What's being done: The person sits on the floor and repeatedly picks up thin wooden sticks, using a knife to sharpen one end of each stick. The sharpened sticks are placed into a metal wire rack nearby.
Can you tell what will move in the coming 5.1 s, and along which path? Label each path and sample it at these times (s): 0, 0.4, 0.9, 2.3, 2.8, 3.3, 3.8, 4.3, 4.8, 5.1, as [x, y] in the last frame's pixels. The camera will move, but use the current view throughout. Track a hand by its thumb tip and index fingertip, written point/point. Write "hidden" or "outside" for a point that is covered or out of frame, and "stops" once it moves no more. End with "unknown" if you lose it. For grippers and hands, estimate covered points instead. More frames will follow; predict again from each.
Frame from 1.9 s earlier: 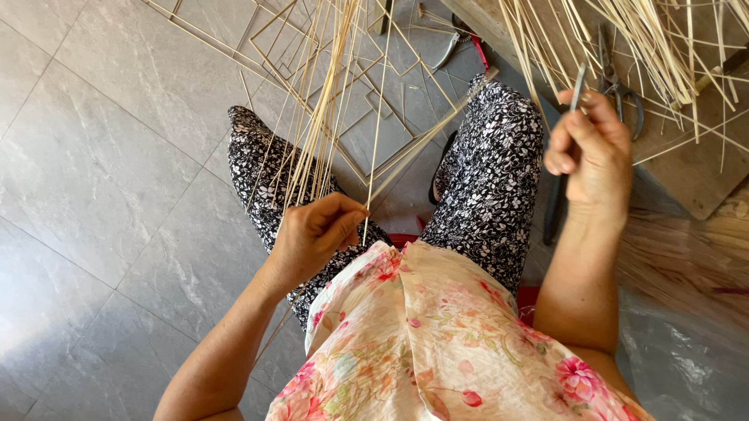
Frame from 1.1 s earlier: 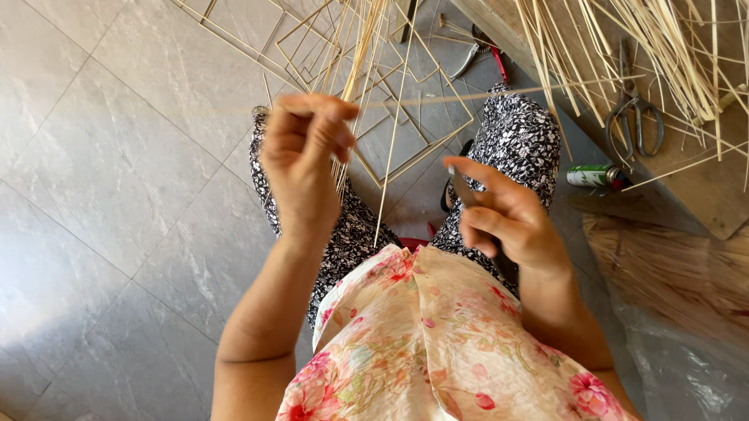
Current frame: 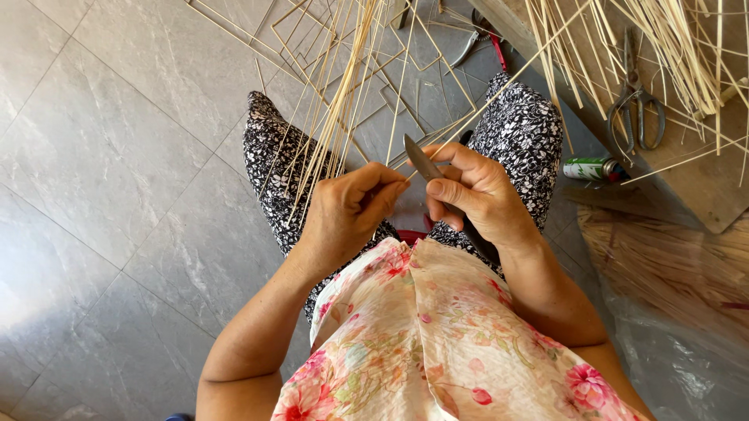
knife with black handle: [452, 200] [479, 182] [523, 171] [564, 198] [546, 190] [543, 189] [543, 189] [474, 196] [457, 204] [462, 203]
thin bamboo stick: [451, 138] [461, 145] [424, 186] [379, 127] hidden hidden hidden hidden hidden hidden
thin bamboo stick: hidden hidden hidden hidden hidden [355, 126] [368, 130] [425, 128] [458, 141] [464, 144]
left hand: [399, 189]/[398, 184] [385, 208]/[382, 203] [369, 222]/[371, 216] [391, 117]/[383, 120] [364, 112]/[350, 111] [365, 116]/[359, 120] [373, 126]/[373, 129] [409, 153]/[409, 150] [415, 188]/[414, 188] [406, 202]/[402, 200]
right hand: [432, 183]/[419, 161] [466, 160]/[452, 144] [518, 145]/[505, 128] [578, 157]/[572, 147] [557, 150]/[552, 138] [552, 147]/[545, 136] [553, 148]/[546, 138] [463, 170]/[451, 136] [437, 187]/[424, 166] [446, 186]/[430, 171]

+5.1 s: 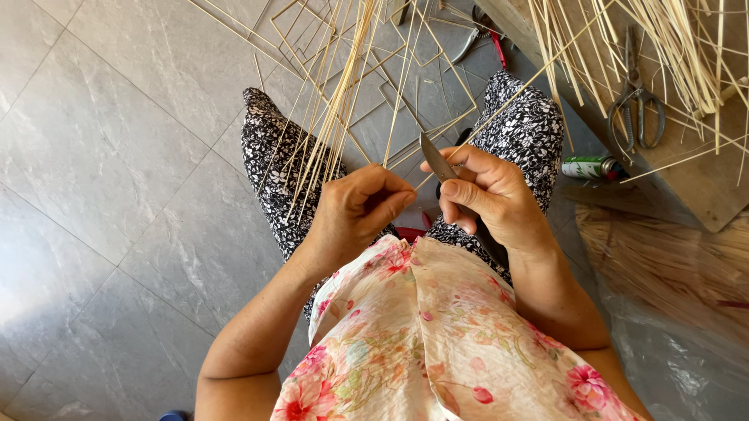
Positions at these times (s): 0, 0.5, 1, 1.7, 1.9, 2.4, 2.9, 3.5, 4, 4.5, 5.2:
knife with black handle: [463, 200] [498, 183] [538, 165] [603, 182] [562, 185] [469, 190] [483, 183] [469, 183] [457, 197] stops
thin bamboo stick: [466, 140] [470, 155] [441, 182] [371, 182] [355, 123] [409, 128] [388, 155] [424, 161] [434, 157] [444, 145] [456, 138]
left hand: [408, 198]/[403, 197] [390, 219]/[385, 215] [379, 228]/[375, 223] [363, 194]/[363, 191] [360, 130]/[361, 127] [399, 129]/[401, 127] [384, 158]/[382, 149] [404, 182]/[402, 175] [406, 183]/[402, 178] [404, 180]/[404, 178] [408, 184]/[405, 184]
right hand: [447, 183]/[431, 167] [489, 159]/[472, 144] [535, 134]/[519, 119] [623, 135]/[636, 103] [568, 140]/[565, 115] [460, 161]/[443, 124] [472, 158]/[454, 123] [453, 162]/[439, 147] [440, 179]/[428, 156] [442, 176]/[431, 149] [441, 176]/[426, 154]

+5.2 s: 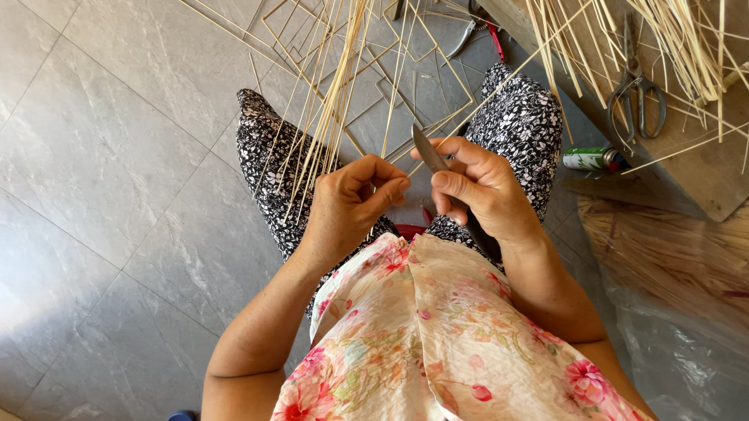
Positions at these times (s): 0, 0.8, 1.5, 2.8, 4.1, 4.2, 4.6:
knife with black handle: [455, 192] [518, 157] [469, 199] [470, 185] [465, 187] stops
thin bamboo stick: [451, 136] [405, 182] [420, 152] hidden hidden hidden hidden
thin bamboo stick: hidden hidden hidden hidden [344, 94] [345, 94] [355, 113]
left hand: [404, 183]/[400, 183] [379, 204]/[375, 202] [392, 189]/[398, 196] [366, 89]/[355, 87] [352, 91]/[346, 96] [351, 91]/[345, 97] [357, 110]/[359, 109]
right hand: [436, 175]/[420, 153] [513, 125]/[497, 106] [454, 186]/[432, 147] [458, 150]/[443, 137] [453, 152]/[437, 141] [453, 151]/[437, 141] [444, 154]/[428, 140]

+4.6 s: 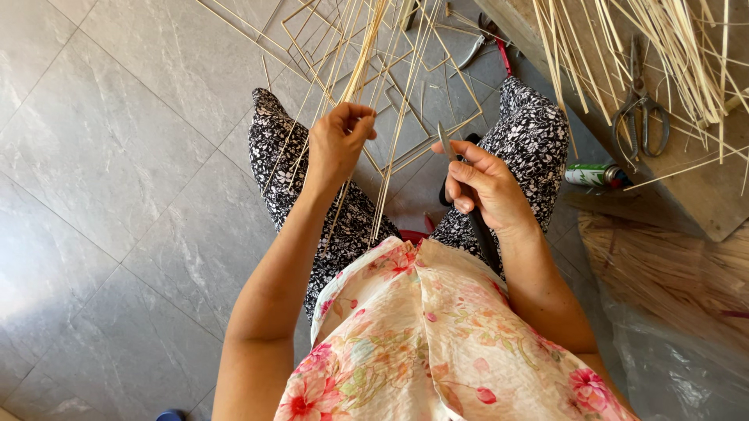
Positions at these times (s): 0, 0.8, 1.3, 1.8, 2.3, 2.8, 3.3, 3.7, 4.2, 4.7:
knife with black handle: [468, 199] [461, 207] [486, 194] [547, 170] [549, 194] [472, 206] [534, 177] [616, 173] [547, 184] [469, 195]
thin bamboo stick: [367, 119] [462, 146] [466, 157] [435, 189] [449, 161] [460, 161] [441, 187] [389, 186] [282, 81] [429, 141]
left hand: [370, 117]/[371, 115] [411, 197]/[409, 196] [400, 212]/[396, 207] [390, 222]/[387, 220] [400, 202]/[402, 204] [405, 206]/[404, 205] [392, 220]/[391, 221] [377, 200]/[382, 202] [262, 73]/[263, 67] [392, 145]/[392, 142]
right hand: [453, 164]/[438, 149] [443, 185]/[427, 171] [474, 166]/[457, 157] [556, 130]/[540, 121] [546, 158]/[529, 131] [457, 181]/[441, 169] [534, 149]/[520, 135] [650, 128]/[655, 105] [553, 145]/[536, 135] [460, 170]/[442, 136]

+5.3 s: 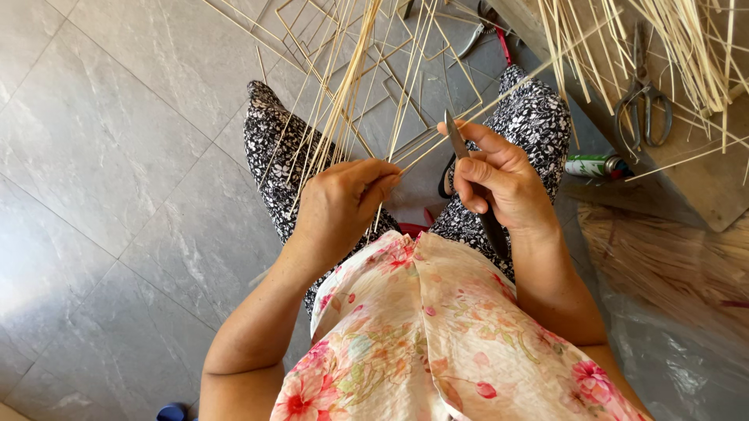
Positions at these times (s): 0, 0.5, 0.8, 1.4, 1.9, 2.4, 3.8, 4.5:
knife with black handle: [474, 185] [461, 195] [466, 193] [505, 174] [557, 171] [539, 187] [528, 178] [598, 191]
thin bamboo stick: [437, 145] [447, 150] [429, 168] [414, 192] [400, 210] [415, 169] [412, 201] [363, 173]
left hand: [396, 179]/[394, 171] [400, 194]/[400, 187] [393, 202]/[395, 193] [386, 213]/[389, 206] [383, 218]/[383, 215] [388, 189]/[395, 197] [395, 212]/[398, 209] [358, 178]/[364, 182]
right hand: [462, 162]/[446, 128] [443, 172]/[426, 161] [450, 168]/[434, 158] [498, 148]/[484, 134] [569, 129]/[558, 123] [543, 152]/[534, 125] [527, 144]/[517, 129] [617, 149]/[612, 136]

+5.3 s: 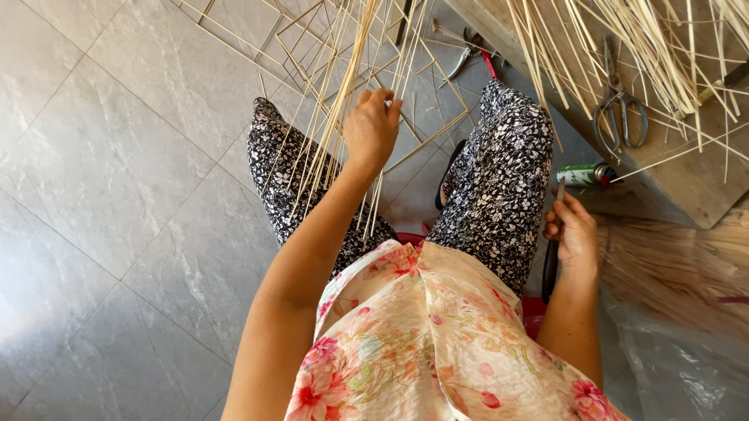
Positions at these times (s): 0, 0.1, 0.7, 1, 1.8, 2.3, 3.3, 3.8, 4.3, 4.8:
knife with black handle: [554, 242] [555, 242] [569, 229] [576, 224] [568, 205] [520, 187] [481, 182] [547, 163] [512, 176] [453, 187]
thin bamboo stick: hidden hidden hidden hidden hidden [369, 136] [459, 151] [409, 211] [377, 156] [398, 138]
left hand: [405, 98]/[396, 97] [417, 105]/[411, 100] outside outside [366, 116]/[353, 120] [373, 137]/[374, 143] [389, 212]/[389, 215] [376, 230]/[376, 232] [370, 152]/[370, 154] [391, 145]/[396, 138]
right hand: [558, 202]/[554, 192] [557, 201]/[554, 192] [575, 188]/[576, 174] [587, 185]/[583, 176] [586, 164]/[582, 142] [522, 154]/[526, 113] [473, 158]/[457, 145] [557, 125]/[542, 113] [513, 145]/[497, 126] [444, 159]/[430, 128]

